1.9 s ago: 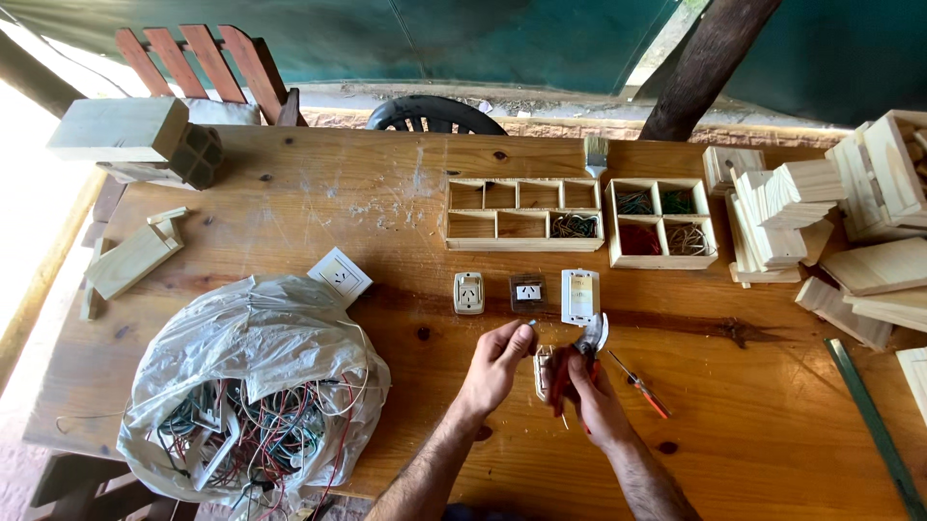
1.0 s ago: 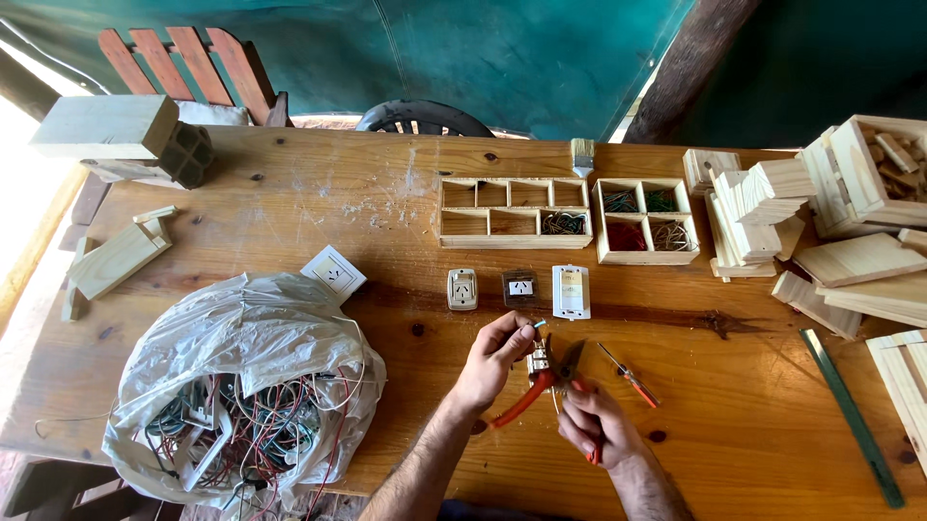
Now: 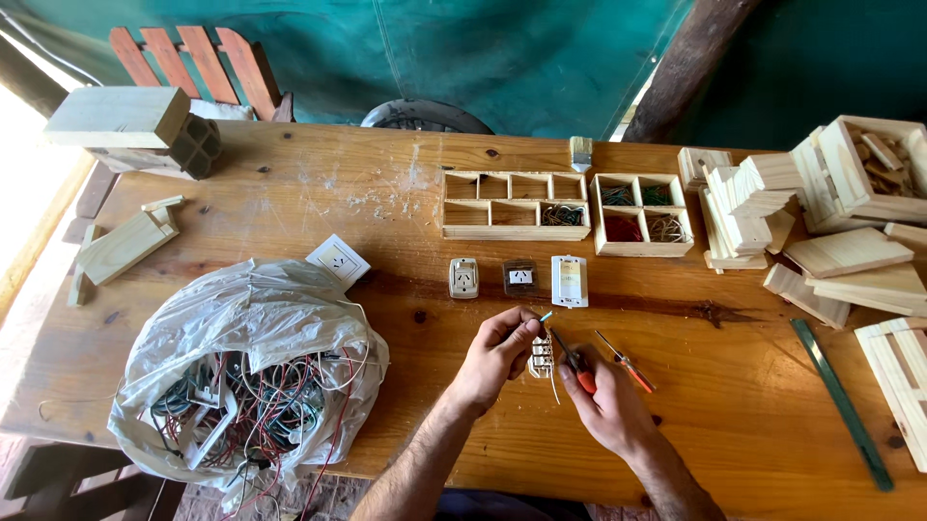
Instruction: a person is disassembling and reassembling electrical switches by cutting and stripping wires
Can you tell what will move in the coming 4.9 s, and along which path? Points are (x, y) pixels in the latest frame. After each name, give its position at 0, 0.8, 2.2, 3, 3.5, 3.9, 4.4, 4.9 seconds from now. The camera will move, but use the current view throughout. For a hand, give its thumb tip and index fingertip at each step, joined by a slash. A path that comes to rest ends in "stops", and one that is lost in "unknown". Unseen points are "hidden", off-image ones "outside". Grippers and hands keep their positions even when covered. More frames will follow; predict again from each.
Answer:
red-handled shears: (575, 363) (566, 369) (570, 377) (580, 381) (570, 380) (577, 384) (587, 391) (591, 400)
short dark cable piece: (537, 323) (538, 338) (541, 350) (555, 354) (551, 349) (550, 360) (555, 379) (557, 375)
left hand: (536, 322)/(534, 337) (535, 340)/(537, 357) (555, 362)/(552, 369) (565, 362)/(567, 366) (548, 351)/(553, 348) (561, 365)/(561, 361) (563, 377)/(556, 393) (565, 378)/(567, 393)
right hand: (561, 370)/(564, 372) (559, 382)/(560, 362) (569, 396)/(571, 375) (579, 400)/(581, 376) (574, 398)/(573, 372) (582, 399)/(578, 369) (586, 402)/(589, 366) (573, 408)/(573, 389)

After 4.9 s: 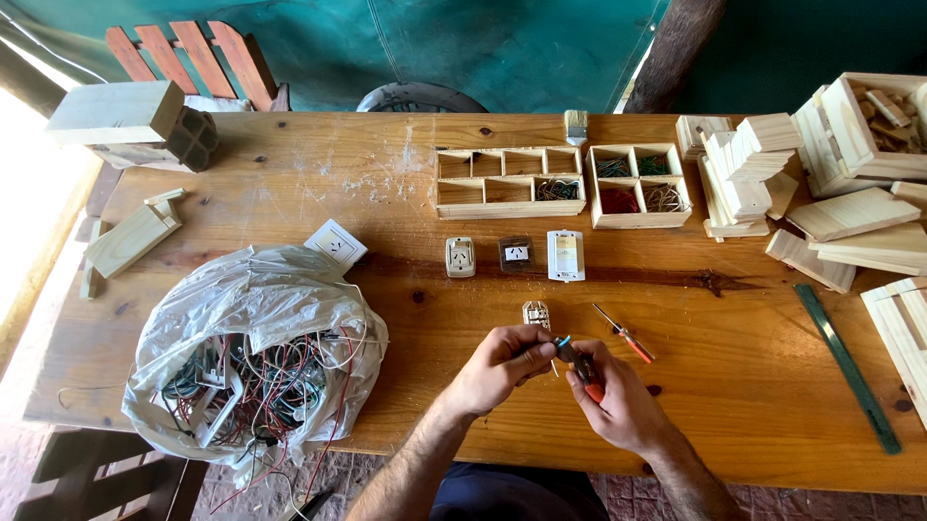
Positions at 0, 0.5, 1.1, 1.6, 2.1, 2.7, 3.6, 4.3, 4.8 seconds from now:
red-handled shears: (584, 370) (575, 369) (583, 360) (578, 362) (578, 368) (584, 346) (581, 372) (559, 375) (550, 373)
short dark cable piece: (547, 346) (539, 341) (526, 335) (548, 331) (552, 336) (523, 332) (515, 343) (523, 347) (515, 347)
left hand: (555, 348)/(558, 363) (565, 350)/(555, 349) (572, 352)/(534, 357) (550, 336)/(550, 337) (561, 343)/(549, 342) (563, 357)/(537, 320) (523, 344)/(519, 345) (531, 348)/(536, 327) (526, 351)/(523, 338)
right hand: (567, 379)/(567, 361) (555, 372)/(554, 351) (563, 363)/(569, 346) (566, 368)/(566, 345) (565, 368)/(563, 352) (572, 357)/(577, 348) (578, 391)/(580, 371) (560, 392)/(557, 374) (550, 386)/(543, 369)

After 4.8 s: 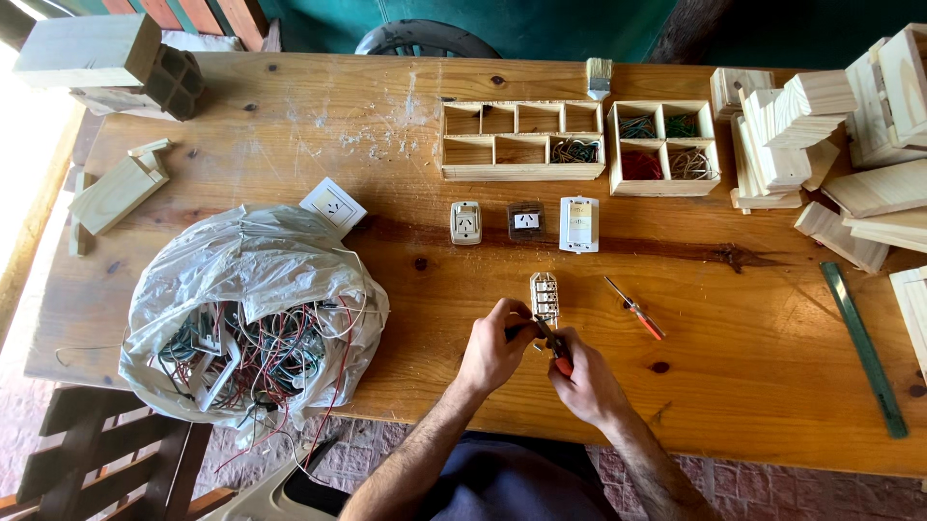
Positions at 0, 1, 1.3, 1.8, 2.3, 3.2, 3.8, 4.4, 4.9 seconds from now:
red-handled shears: (558, 350) (560, 347) (560, 349) (561, 347) (564, 351) (571, 354) (587, 355) stops
short dark cable piece: (523, 324) (535, 320) (532, 323) (532, 323) (534, 323) (544, 327) (539, 341) (555, 322) (553, 324)
left hand: (535, 329)/(531, 315) (539, 322)/(531, 322) (540, 324)/(534, 325) (540, 324)/(534, 325) (541, 325)/(535, 323) (554, 335)/(549, 327) (567, 340)/(545, 336) (546, 327)/(561, 326) (547, 327)/(556, 324)
right hand: (557, 363)/(550, 346) (559, 357)/(555, 344) (560, 359)/(557, 342) (563, 360)/(560, 338) (565, 362)/(560, 341) (561, 363)/(559, 354) (580, 366)/(577, 357) stops

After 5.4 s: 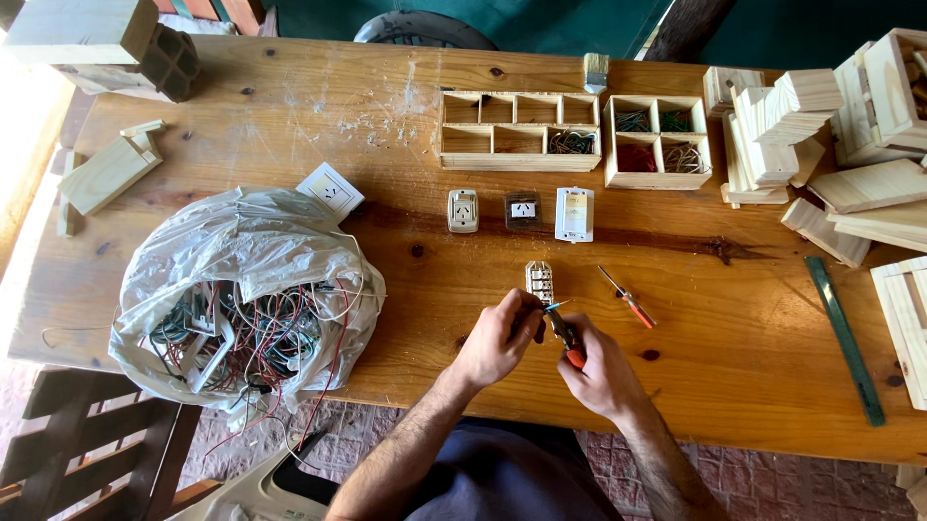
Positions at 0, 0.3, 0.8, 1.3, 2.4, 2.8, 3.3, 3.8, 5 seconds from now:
red-handled shears: (568, 339) (565, 339) (565, 339) (565, 342) (577, 345) (582, 344) (598, 338) (597, 300) (567, 300)
short dark cable piece: (540, 311) (537, 313) (536, 314) (536, 320) (559, 318) (567, 315) (590, 305) (584, 261) (539, 268)
left hand: (538, 315)/(542, 311) (538, 320)/(541, 310) (539, 322)/(542, 312) (545, 327)/(545, 316) (559, 316)/(559, 315) (569, 316)/(567, 317) (582, 303)/(589, 299) (580, 259)/(582, 257) (542, 268)/(540, 263)
right hand: (569, 351)/(555, 331) (567, 351)/(557, 327) (569, 349)/(557, 327) (569, 352)/(559, 332) (576, 353)/(572, 339) (576, 351)/(578, 342) (594, 349)/(600, 336) (590, 305)/(592, 294) (555, 304)/(555, 298)

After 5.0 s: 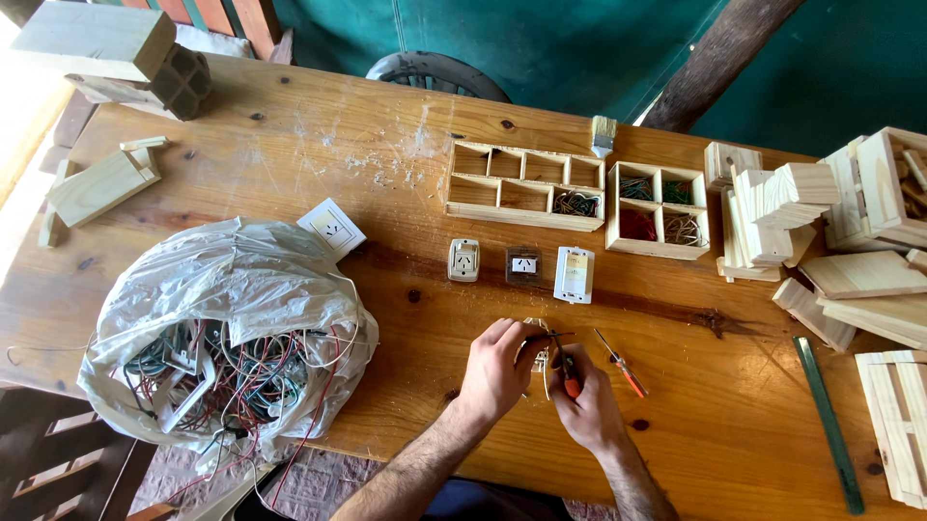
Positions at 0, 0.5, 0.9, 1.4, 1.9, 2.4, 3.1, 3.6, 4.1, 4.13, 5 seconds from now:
red-handled shears: (566, 370) (557, 381) (557, 384) (560, 387) (560, 385) (556, 382) (557, 383) (591, 367) (603, 378) (603, 380) (571, 375)
short dark cable piece: (542, 339) (529, 348) (528, 355) (532, 355) (532, 355) (535, 352) (537, 350) (518, 331) (511, 339) (512, 340) (527, 385)
left hand: (544, 339)/(543, 334) (536, 347)/(521, 353) (541, 353)/(520, 359) (545, 353)/(514, 361) (548, 354)/(502, 364) (533, 351)/(536, 342) (538, 354)/(533, 348) (515, 338)/(518, 334) (521, 344)/(526, 337) (521, 344)/(526, 337) (534, 392)/(536, 378)
right hand: (553, 373)/(554, 367) (540, 382)/(540, 377) (541, 382)/(544, 381) (543, 382)/(546, 381) (545, 381)/(548, 378) (544, 380)/(545, 374) (546, 384)/(547, 382) (588, 383)/(595, 378) (598, 397)/(600, 384) (597, 395)/(599, 383) (549, 377)/(546, 373)

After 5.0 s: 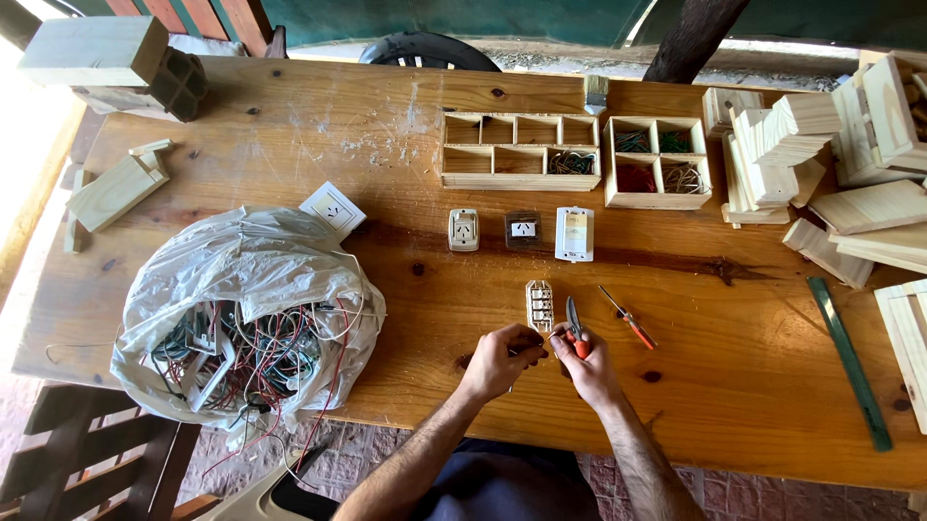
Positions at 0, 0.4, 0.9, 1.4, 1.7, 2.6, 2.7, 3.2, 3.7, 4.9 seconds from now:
red-handled shears: (577, 333) (577, 321) (574, 305) (570, 312) (577, 313) (591, 328) (587, 335) (588, 341) stops
short dark cable piece: (533, 346) (528, 357) (533, 334) (533, 329) (531, 330) (533, 325) (533, 326) (550, 321) (556, 324) (556, 327)
left hand: (540, 351)/(541, 338) (546, 357)/(546, 349) (546, 337)/(536, 315) (543, 327)/(521, 304) (544, 328)/(523, 305) (546, 327)/(525, 305) (548, 329)/(528, 305) (561, 328)/(544, 297) (564, 333)/(553, 298) (564, 330)/(562, 327)
right hand: (555, 337)/(552, 334) (558, 325)/(555, 329) (565, 318)/(561, 303) (563, 330)/(555, 295) (567, 331)/(559, 308) (581, 340)/(574, 331) (583, 344)/(578, 337) (593, 358)/(588, 343) stops

